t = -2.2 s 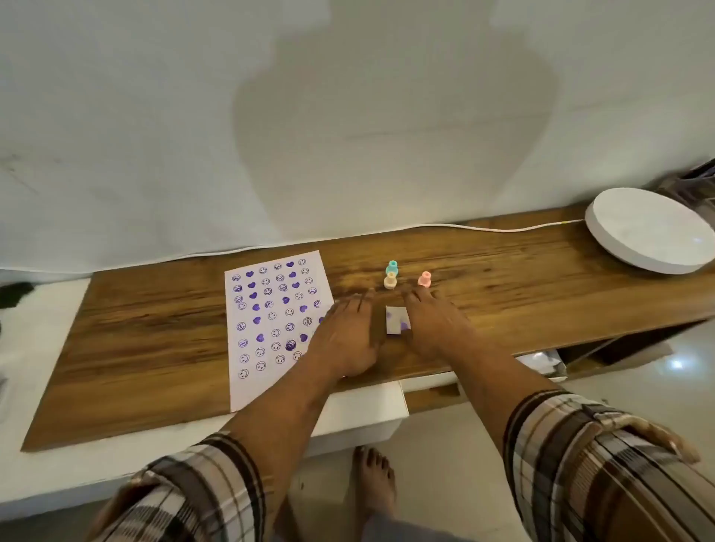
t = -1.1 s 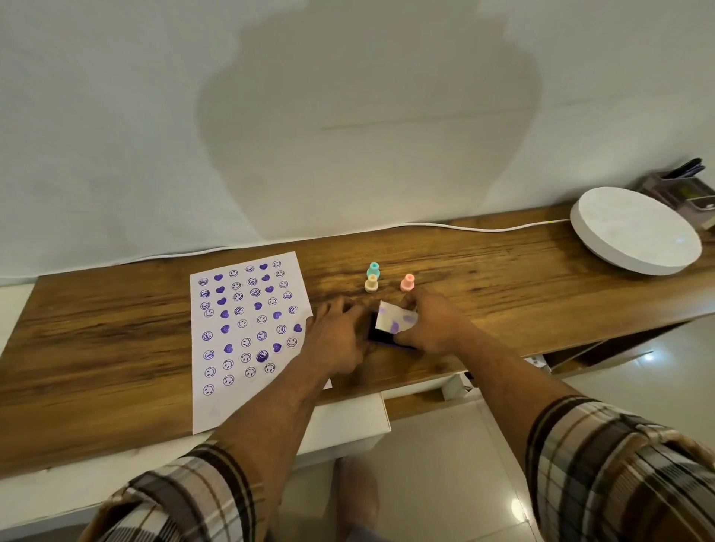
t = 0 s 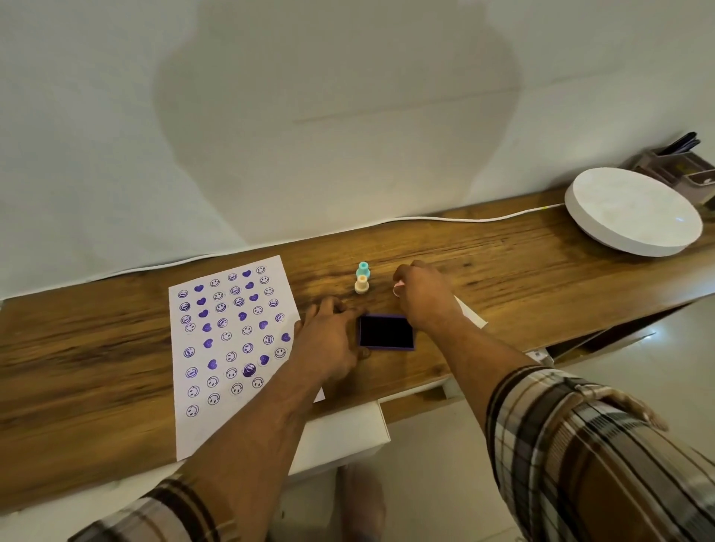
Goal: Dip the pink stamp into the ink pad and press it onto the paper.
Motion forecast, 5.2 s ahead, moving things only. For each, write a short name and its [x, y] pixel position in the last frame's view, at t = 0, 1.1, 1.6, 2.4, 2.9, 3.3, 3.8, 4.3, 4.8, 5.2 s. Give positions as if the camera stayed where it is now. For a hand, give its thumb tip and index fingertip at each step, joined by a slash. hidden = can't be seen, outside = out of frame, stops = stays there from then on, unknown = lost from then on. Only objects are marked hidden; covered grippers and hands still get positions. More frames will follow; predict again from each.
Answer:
pink stamp: [399, 287] [383, 288] [386, 323] [385, 325] [323, 332] [274, 362] [269, 373] [269, 375] [286, 314] [294, 305]
pink stamp cap: [397, 293] [372, 290] [338, 318] [341, 321] [240, 318] [222, 341] [223, 345] [227, 345] [247, 326] [277, 308]
left hand: [369, 350]/[361, 305] [375, 295]/[372, 279] [343, 326]/[338, 313] [339, 332]/[340, 313] [240, 327]/[241, 309] [222, 351]/[227, 332] [222, 355]/[228, 337] [226, 356]/[231, 336] [251, 334]/[250, 313] [284, 318]/[282, 297]
right hand: [404, 302]/[397, 276] [382, 288]/[383, 281] [390, 338]/[380, 315] [389, 338]/[380, 319] [313, 333]/[318, 328] [270, 366]/[271, 354] [272, 376]/[267, 356] [274, 376]/[266, 359] [283, 322]/[297, 308] [294, 314]/[301, 294]

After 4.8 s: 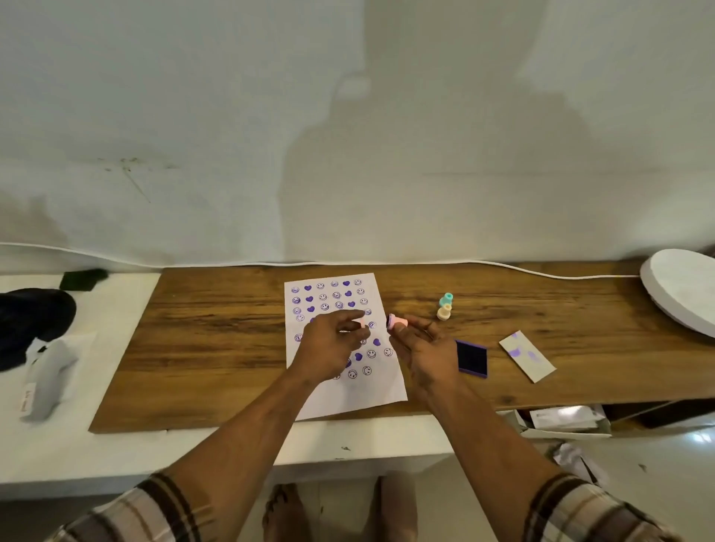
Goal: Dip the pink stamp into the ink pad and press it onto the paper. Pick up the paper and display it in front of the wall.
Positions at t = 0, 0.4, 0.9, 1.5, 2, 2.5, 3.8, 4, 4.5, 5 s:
pink stamp: [397, 322] [410, 316] [423, 320] [480, 311] [476, 318] stops
pink stamp cap: [363, 325] [396, 315] [410, 318] [472, 314] [473, 324] stops
ink-stained ink pad lid: [526, 356] [526, 356] [526, 356] [526, 356] [523, 352] [520, 347] [463, 358] [460, 356] [472, 362] [472, 362]
paper with purple stamp prints: [341, 343] [341, 343] [341, 343] [341, 343] [341, 343] [341, 343] [341, 343] [341, 343] [337, 336] [343, 312]
left hand: [364, 332]/[363, 316] [399, 324]/[399, 308] [414, 325]/[414, 312] [433, 372]/[426, 331] [450, 369]/[442, 331] [449, 368]/[439, 330] [447, 371]/[430, 332] [380, 330]/[360, 315] [308, 342]/[302, 343] [306, 315]/[305, 312]
right hand: [393, 328]/[402, 320] [409, 322]/[415, 308] [423, 327]/[424, 316] [480, 318]/[478, 302] [493, 328]/[504, 303] [517, 360]/[529, 329] [470, 374]/[463, 343] [455, 360]/[453, 324] [367, 365]/[380, 342] [383, 346]/[392, 330]

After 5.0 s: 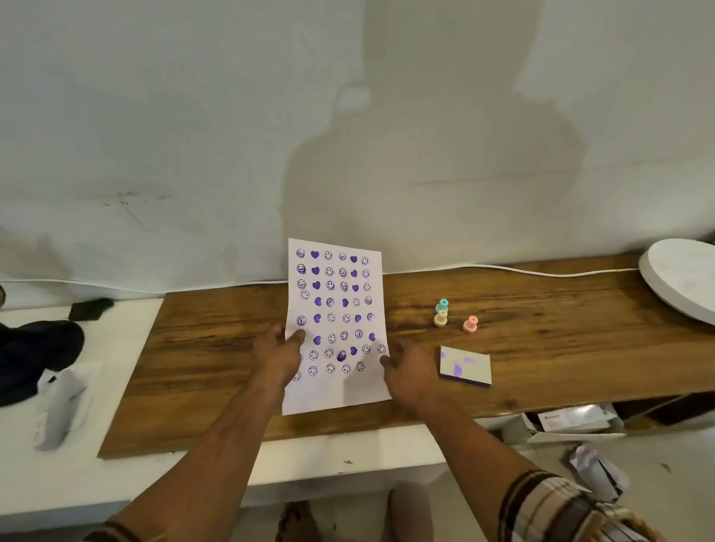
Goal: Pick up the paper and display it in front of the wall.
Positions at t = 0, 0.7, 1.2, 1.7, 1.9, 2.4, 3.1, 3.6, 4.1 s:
paper with purple stamp prints: [337, 325] [255, 117] hidden hidden hidden outside [313, 256] [328, 329] [337, 350]
left hand: [301, 330]/[300, 328] [121, 166]/[125, 146] unknown
right hand: [379, 356]/[388, 339] [443, 244]/[427, 221] outside/[664, 31] outside outside/[677, 81] [527, 222]/[510, 185] [402, 309]/[402, 302] [386, 348]/[391, 346] [386, 362]/[395, 357]

